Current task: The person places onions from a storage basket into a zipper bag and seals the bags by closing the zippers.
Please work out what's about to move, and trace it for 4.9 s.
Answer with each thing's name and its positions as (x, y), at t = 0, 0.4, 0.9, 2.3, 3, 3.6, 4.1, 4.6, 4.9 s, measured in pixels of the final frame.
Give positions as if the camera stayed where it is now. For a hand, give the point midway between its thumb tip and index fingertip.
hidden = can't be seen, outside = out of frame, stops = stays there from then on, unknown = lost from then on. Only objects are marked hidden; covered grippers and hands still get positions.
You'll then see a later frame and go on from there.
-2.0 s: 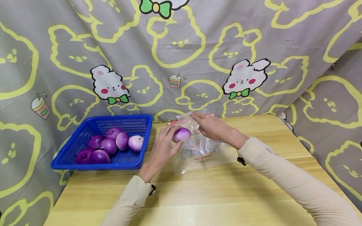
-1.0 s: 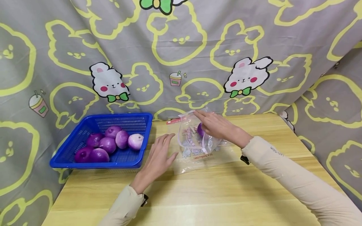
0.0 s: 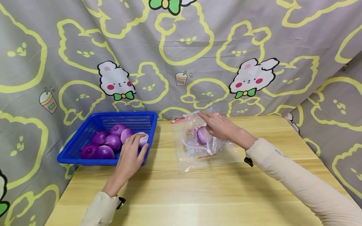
pale purple onion: (141, 140) (141, 140) (141, 140) (136, 142) (137, 137) (143, 135) (146, 132) (159, 131) (176, 133)
left hand: (145, 141) (137, 140) (142, 142) (136, 140) (138, 137) (143, 136) (146, 134) (159, 133) (176, 135)

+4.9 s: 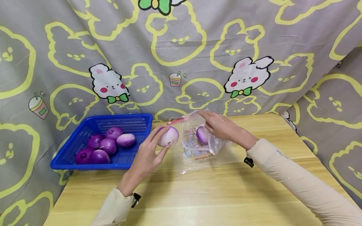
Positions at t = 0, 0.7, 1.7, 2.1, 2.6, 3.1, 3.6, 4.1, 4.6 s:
white mesh bag: (202, 134) (208, 129) (206, 127) (205, 125) (206, 127) (205, 127) (200, 128) (206, 127) (207, 132)
pale purple onion: (168, 136) (196, 135) (203, 134) stops
left hand: (169, 137) (196, 134) (180, 151) (161, 153) (143, 153) (134, 154) (122, 151) (126, 142) (127, 143)
right hand: (202, 117) (208, 114) (208, 110) (208, 109) (208, 111) (206, 110) (199, 110) (209, 109) (208, 115)

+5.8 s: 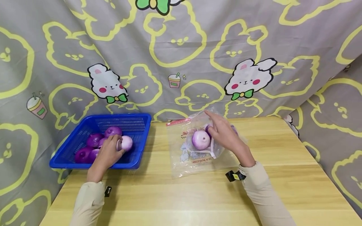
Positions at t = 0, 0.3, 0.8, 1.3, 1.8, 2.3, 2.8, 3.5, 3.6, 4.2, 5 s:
white mesh bag: (206, 136) (207, 135) (208, 134) (209, 134) (210, 135) (209, 132) (212, 126) stops
purple and white onion: (125, 143) (134, 143) (135, 144) (133, 134) (146, 131) (170, 137) (178, 140) (189, 137) (191, 135) (194, 122) (201, 120)
left hand: (122, 145) (124, 147) (136, 143) (135, 134) (150, 133) (175, 140) (182, 143) (189, 139) (191, 136) (197, 126) (196, 131)
right hand: (208, 118) (209, 118) (210, 117) (211, 117) (217, 121) (211, 118) (211, 113) stops

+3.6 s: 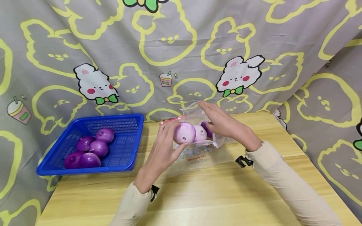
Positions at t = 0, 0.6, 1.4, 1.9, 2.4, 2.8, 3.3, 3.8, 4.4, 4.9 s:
purple and white onion: (184, 134) (187, 121) (195, 119) (201, 118) stops
left hand: (185, 135) (191, 124) (189, 129) (192, 132) (186, 143) (178, 147) (164, 154) (148, 155) (127, 154) (110, 152)

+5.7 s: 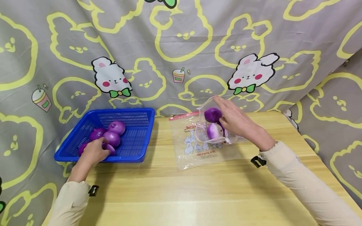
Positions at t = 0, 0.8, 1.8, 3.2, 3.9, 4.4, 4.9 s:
white mesh bag: (218, 122) (221, 125) (222, 126) stops
flat purple and white onion: (106, 149) (110, 149) (109, 147) (133, 128) (169, 131) (196, 132) (217, 128)
left hand: (106, 148) (111, 148) (108, 144) (129, 132) (165, 135) (195, 136) (215, 134)

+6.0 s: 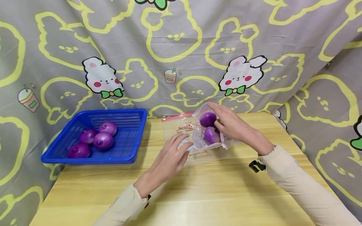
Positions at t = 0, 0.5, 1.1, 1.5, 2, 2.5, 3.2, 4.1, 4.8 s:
left hand: (191, 148) (172, 149) (149, 148) (139, 147) (125, 147) (115, 146) (97, 145) unknown

